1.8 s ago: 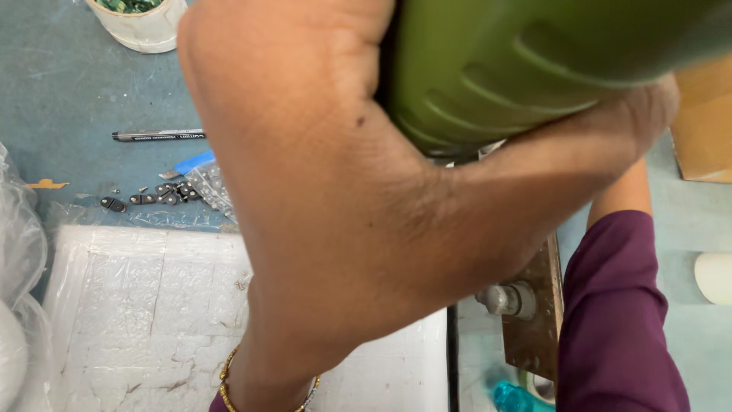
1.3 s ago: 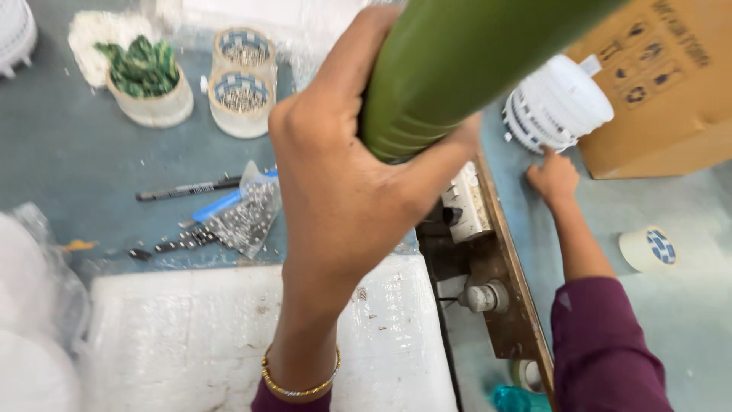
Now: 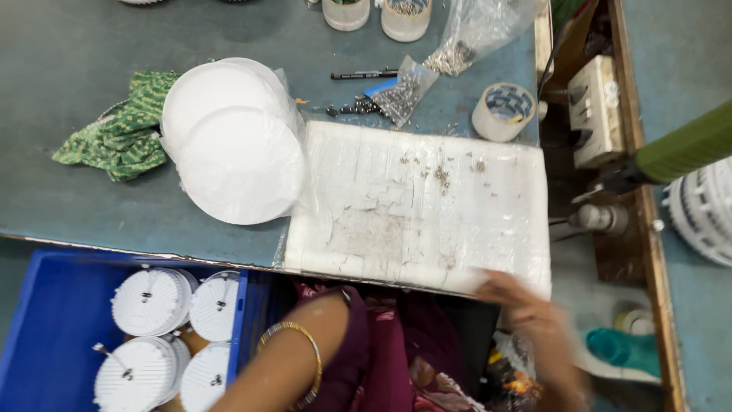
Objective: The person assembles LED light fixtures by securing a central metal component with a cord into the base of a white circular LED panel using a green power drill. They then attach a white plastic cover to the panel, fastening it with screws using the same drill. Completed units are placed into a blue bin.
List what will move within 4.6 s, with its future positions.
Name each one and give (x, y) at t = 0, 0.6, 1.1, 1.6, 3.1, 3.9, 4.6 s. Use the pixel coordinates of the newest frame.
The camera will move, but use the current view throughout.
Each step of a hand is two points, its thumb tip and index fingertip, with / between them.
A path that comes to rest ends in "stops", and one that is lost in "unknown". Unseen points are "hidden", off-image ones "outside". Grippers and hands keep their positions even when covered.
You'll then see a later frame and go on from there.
white round LED panel with cord: hidden hidden outside outside (383, 228) (385, 226) (388, 224)
left hand: (29, 323)/outside (211, 283)/(206, 280) (247, 229)/(244, 225) (260, 214)/(265, 199) (360, 240)/(344, 213) (388, 288)/(375, 200) (389, 285)/(379, 204)
right hand: (509, 299)/(475, 272) (326, 326)/(305, 318) outside outside (391, 258)/(401, 231) (407, 228)/(398, 216) (397, 228)/(406, 232)

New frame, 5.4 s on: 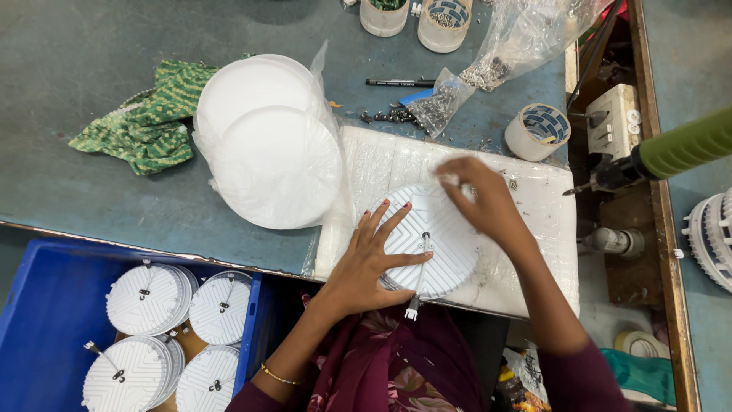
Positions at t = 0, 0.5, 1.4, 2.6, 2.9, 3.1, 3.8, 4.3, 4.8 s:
green power drill: (681, 149) (681, 149) (681, 149) (681, 149) (681, 149) (674, 183) (521, 192) (523, 203) (514, 199)
small black cord clamp: hidden (383, 119) (425, 244) (430, 245) stops
left hand: (411, 295)/(429, 264) (408, 294)/(429, 265) (415, 298)/(432, 266) (422, 252)/(419, 246) (423, 253)/(420, 247) (423, 253)/(421, 247) (426, 255)/(425, 248) stops
right hand: (443, 183)/(439, 172) (386, 122)/(385, 115) (438, 256)/(431, 243) (468, 251)/(465, 240) outside outside (501, 195)/(521, 191) (496, 198)/(518, 198) (512, 197)/(537, 193)

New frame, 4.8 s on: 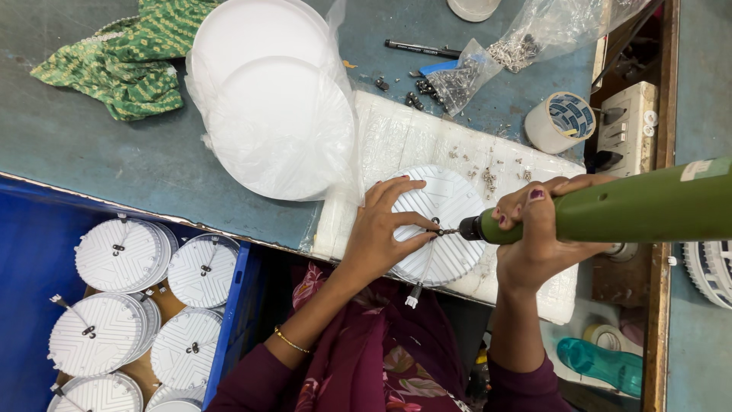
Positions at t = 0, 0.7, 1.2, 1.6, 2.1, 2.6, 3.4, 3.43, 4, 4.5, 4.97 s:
green power drill: (612, 211) (596, 216) (578, 207) (582, 202) (574, 204) (571, 201) (707, 229) (720, 227) outside stops
left hand: (432, 239)/(431, 231) (433, 239)/(430, 234) (434, 237)/(426, 234) (404, 207)/(420, 183) (399, 212)/(417, 186) (397, 213)/(418, 188) (390, 275)/(421, 272) (394, 275)/(421, 273) (396, 177)/(410, 183) (385, 178)/(393, 169) (290, 153)/(265, 104)
right hand: (538, 192)/(565, 191) (524, 198)/(557, 194) (501, 190)/(534, 185) (525, 189)/(547, 187) (526, 191)/(549, 189) (505, 193)/(530, 190) (704, 210)/outside (709, 219)/outside (532, 239)/(500, 209) (504, 229)/(496, 217) (522, 250)/(511, 245)

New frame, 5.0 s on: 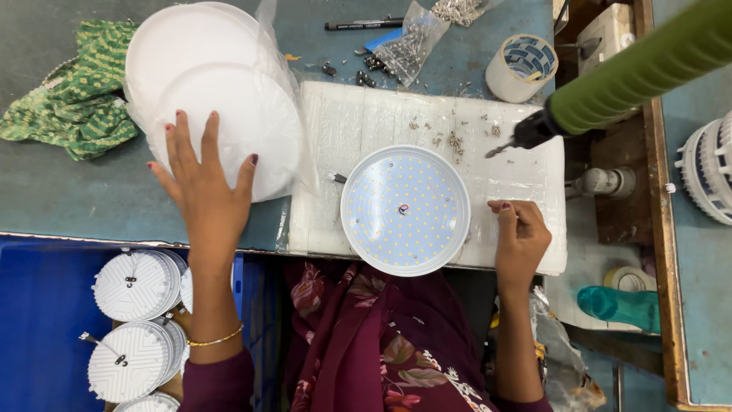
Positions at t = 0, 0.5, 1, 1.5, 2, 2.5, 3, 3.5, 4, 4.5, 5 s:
white round plastic cover: (229, 132) (229, 132) (229, 132) (247, 136) (88, 30) (474, 257) (546, 263) (434, 250) (417, 254) (443, 267) (460, 289)
thin clear plastic wrap: (236, 124) (228, 127) (230, 130) (255, 136) (220, 135) stops
left hand: (252, 158)/(215, 115) (235, 137)/(230, 131) (246, 129)/(248, 129) (211, 96)/(200, 79) outside (312, 196)/(335, 174) (358, 223)/(361, 183) (376, 266)/(396, 258) (379, 279)/(399, 267) (408, 168)/(402, 141) (427, 183)/(421, 166)
right hand: (507, 207)/(496, 204) (481, 193)/(470, 190) (292, 157)/(272, 135) (314, 155)/(301, 140) (536, 166)/(536, 150) (519, 277)/(506, 265) (594, 276)/(605, 249) (498, 259)/(502, 239) (466, 271)/(472, 254) (508, 289)/(508, 276) (533, 309)/(533, 313)

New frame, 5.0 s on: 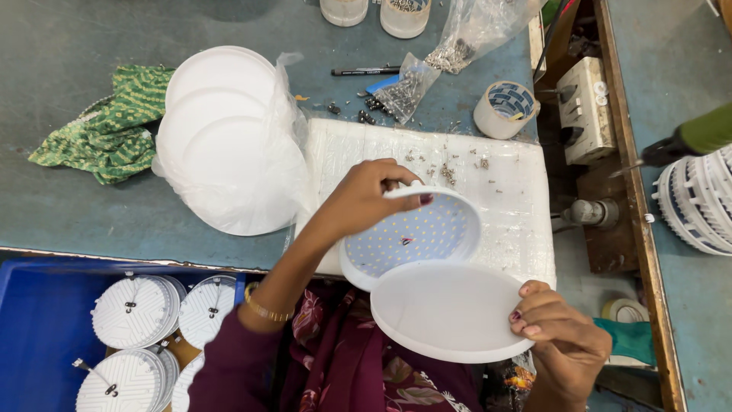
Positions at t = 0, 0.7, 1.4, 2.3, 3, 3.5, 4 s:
white round LED panel with cord: (411, 238) (420, 257) (430, 267) (434, 278) (427, 285) (384, 252) (369, 258)
white round plastic cover: (454, 310) (423, 316) (438, 288) (439, 289) (433, 301) (386, 258) (371, 264)
left hand: (422, 209)/(417, 194) (422, 301)/(417, 243) (430, 327)/(439, 252) (434, 306)/(447, 266) (424, 318)/(446, 278) (337, 243)/(338, 209) (326, 246)/(330, 228)
right hand: (525, 330)/(525, 333) (488, 329)/(487, 326) (458, 289)/(471, 277) (458, 289)/(488, 287) (458, 291)/(493, 277) (436, 287)/(431, 267) (422, 288)/(420, 267)

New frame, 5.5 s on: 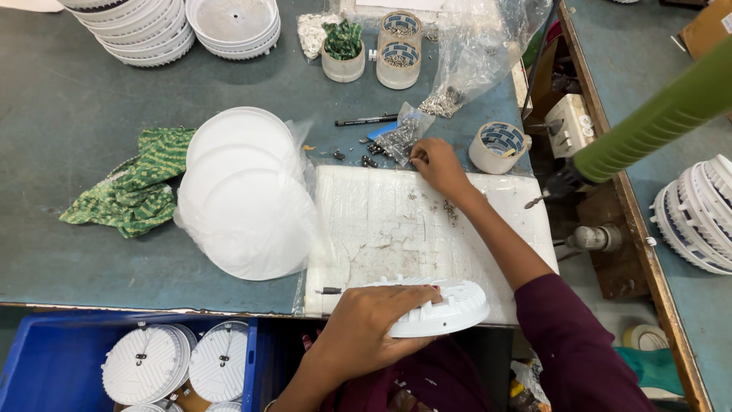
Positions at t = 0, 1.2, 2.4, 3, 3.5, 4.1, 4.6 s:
green power drill: (646, 120) (646, 120) (685, 152) (638, 296) (602, 304) (597, 301) (638, 279)
white round plastic cover: (435, 328) (439, 324) (437, 317) (436, 315) (436, 316) (439, 314) (429, 308)
left hand: (433, 336)/(434, 295) (442, 330)/(437, 285) (441, 324)/(438, 288) (445, 321)/(440, 287) (447, 321)/(445, 287) (449, 320)/(445, 284) (431, 315)/(430, 285)
right hand: (412, 163)/(413, 157) (464, 320)/(456, 313) (710, 136)/(716, 129) (705, 242)/(701, 233) (632, 266)/(639, 243) (600, 262)/(612, 251) (639, 217)/(658, 193)

